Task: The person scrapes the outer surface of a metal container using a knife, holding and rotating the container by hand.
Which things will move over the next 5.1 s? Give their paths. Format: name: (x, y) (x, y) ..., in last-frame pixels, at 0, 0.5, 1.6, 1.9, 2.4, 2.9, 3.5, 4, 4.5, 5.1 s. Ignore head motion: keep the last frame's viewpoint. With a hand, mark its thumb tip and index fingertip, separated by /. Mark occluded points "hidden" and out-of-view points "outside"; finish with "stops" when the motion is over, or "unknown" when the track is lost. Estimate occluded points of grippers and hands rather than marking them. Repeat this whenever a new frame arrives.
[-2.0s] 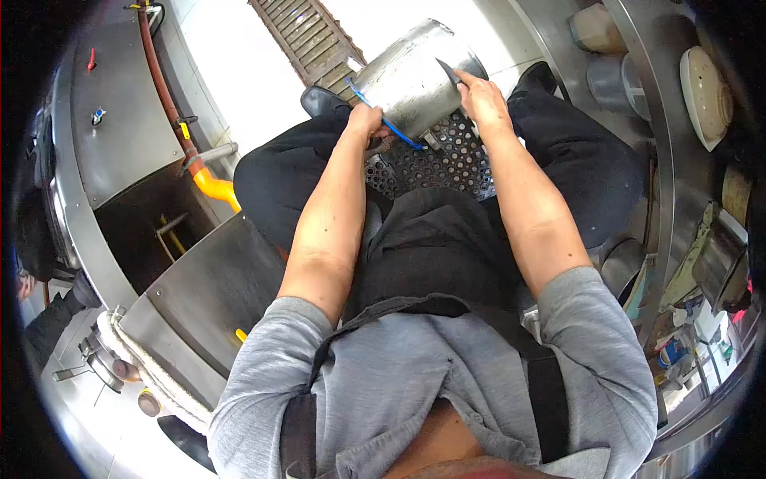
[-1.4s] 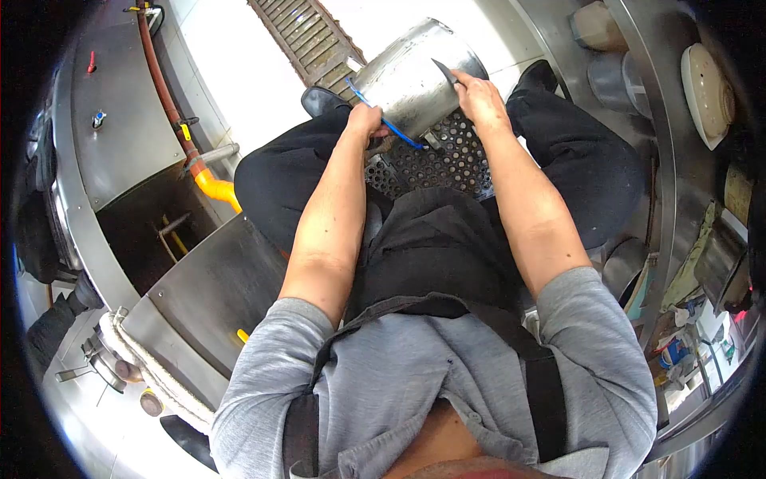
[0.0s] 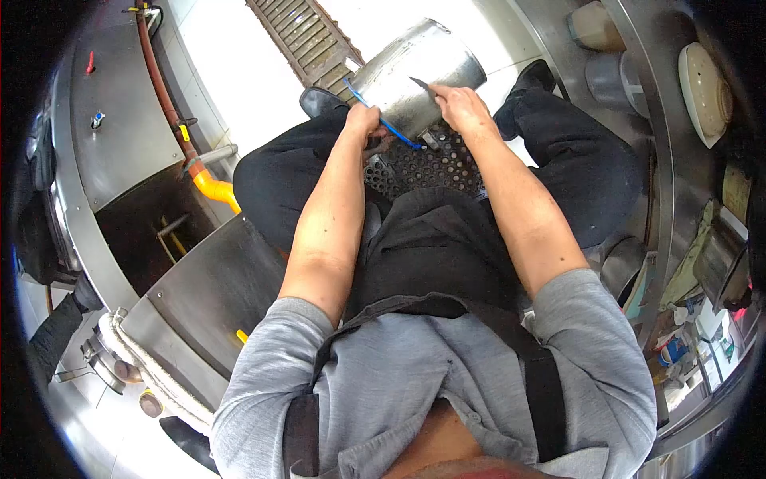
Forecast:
small knife: (432, 91) (441, 86) (452, 89) (472, 75) (483, 77) (482, 73) (481, 75) (473, 74) (484, 72) (440, 92)
left hand: (375, 109)/(381, 112) (376, 109)/(382, 114) (377, 109)/(382, 115) (391, 119)/(389, 123) (401, 128)/(398, 132) stops
right hand: (443, 97)/(433, 86) (447, 94)/(440, 83) (460, 95)/(451, 81) (471, 84)/(470, 70) (484, 87)/(489, 73) (485, 82)/(487, 69) (483, 86)/(486, 71) (476, 84)/(477, 67) (486, 84)/(489, 68) (450, 99)/(441, 86)

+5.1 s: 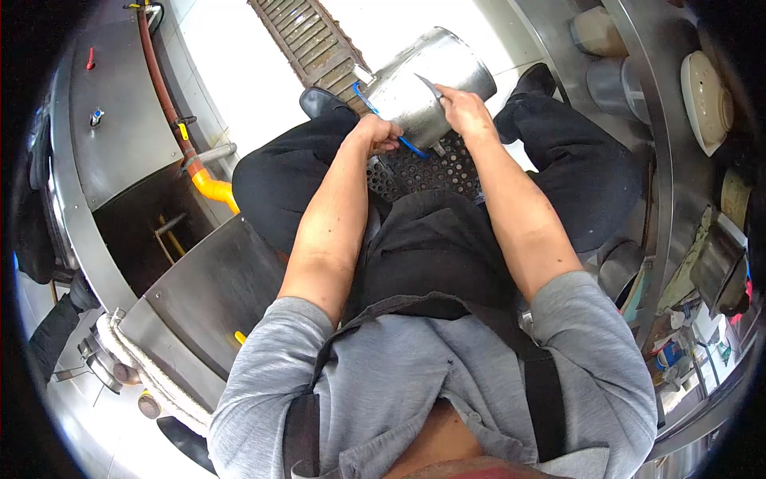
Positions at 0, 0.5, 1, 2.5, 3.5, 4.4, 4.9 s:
small knife: (437, 92) (447, 86) (454, 83) (439, 92) stops
right hand: (447, 100)/(439, 86) (456, 93)/(448, 79) (462, 94)/(455, 81) (449, 100)/(443, 87) (447, 97)/(439, 86) stops

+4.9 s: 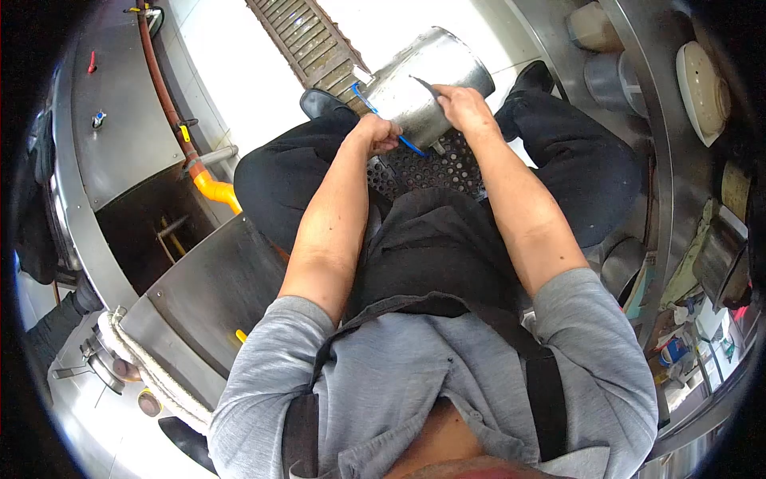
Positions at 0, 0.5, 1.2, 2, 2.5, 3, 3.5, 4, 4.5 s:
right hand: (442, 98)/(434, 86) (459, 99)/(452, 86) (454, 109)/(445, 96) (448, 112)/(440, 100) (456, 101)/(452, 89) stops

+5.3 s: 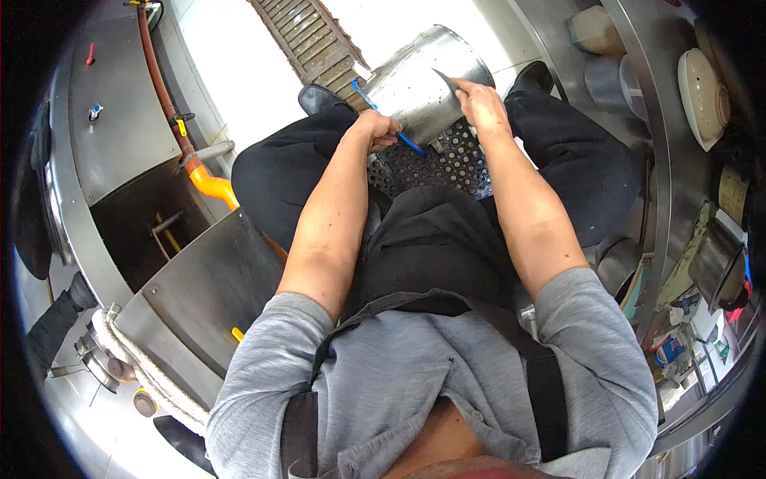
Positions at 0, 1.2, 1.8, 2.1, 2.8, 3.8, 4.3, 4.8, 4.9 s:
small knife: (454, 86) (459, 77) (449, 74) (433, 85) (435, 90) (432, 99) (444, 94) (434, 100) (434, 99)
right hand: (460, 92)/(453, 80) (463, 83)/(462, 72) (454, 81)/(452, 70) (440, 92)/(434, 81) (443, 98)/(437, 85) (442, 104)/(436, 91) (450, 100)/(447, 88) (444, 106)/(438, 94) (445, 108)/(438, 95)

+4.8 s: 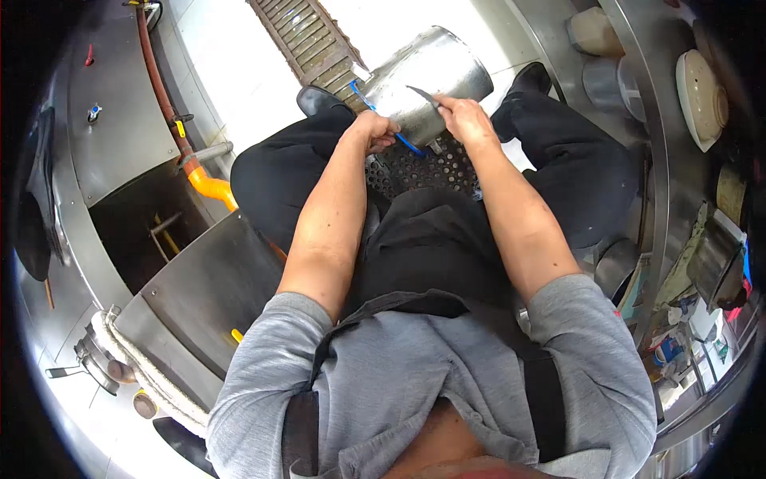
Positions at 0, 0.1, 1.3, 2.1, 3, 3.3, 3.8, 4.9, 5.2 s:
small knife: (433, 101) (433, 100) (465, 101) (472, 114) (481, 114) (477, 113) (473, 107) stops
left hand: (399, 127)/(395, 131) (398, 130)/(394, 133) (395, 129)/(391, 129) (405, 130)/(399, 137) (376, 98)/(377, 97) (384, 107)/(385, 105) (370, 104)/(365, 98) (373, 106)/(369, 104) (381, 113)/(380, 111)
right hand: (444, 107)/(438, 95) (444, 109)/(438, 96) (470, 109)/(471, 91) (476, 127)/(480, 112) (481, 126)/(484, 113) (481, 126)/(483, 112) (476, 118)/(481, 103) stops

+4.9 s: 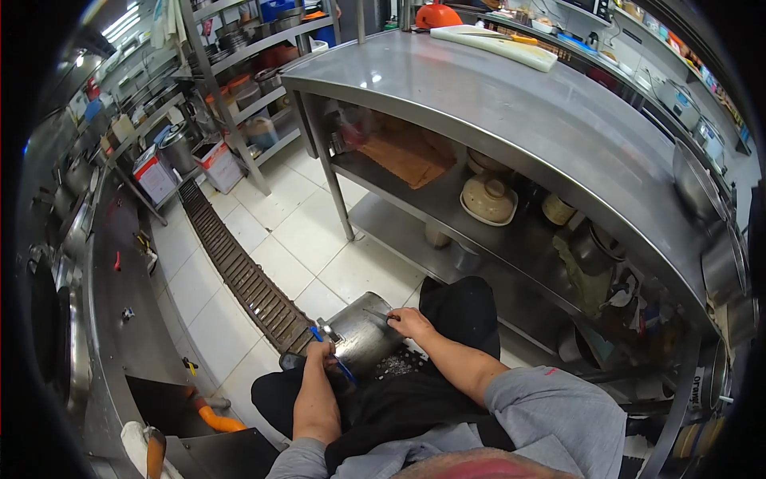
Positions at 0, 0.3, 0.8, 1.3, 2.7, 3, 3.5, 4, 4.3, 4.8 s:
small knife: (387, 315) (387, 316) (376, 313) (375, 314) (379, 316) (373, 313) (368, 311) stops
left hand: (334, 349)/(332, 349) (341, 353)/(340, 353) (332, 351)/(330, 354) (357, 373)/(353, 378) (364, 381)/(360, 393) (364, 381)/(361, 393) (359, 379)/(357, 388) (343, 373)/(345, 380) stops
right hand: (390, 321)/(389, 312) (389, 321)/(390, 312) (382, 319)/(383, 312) (378, 317)/(377, 309) (384, 320)/(384, 313) (377, 317)/(378, 312) (371, 316)/(373, 310) (372, 316)/(372, 309) (372, 316)/(371, 310) (369, 317)/(369, 321)

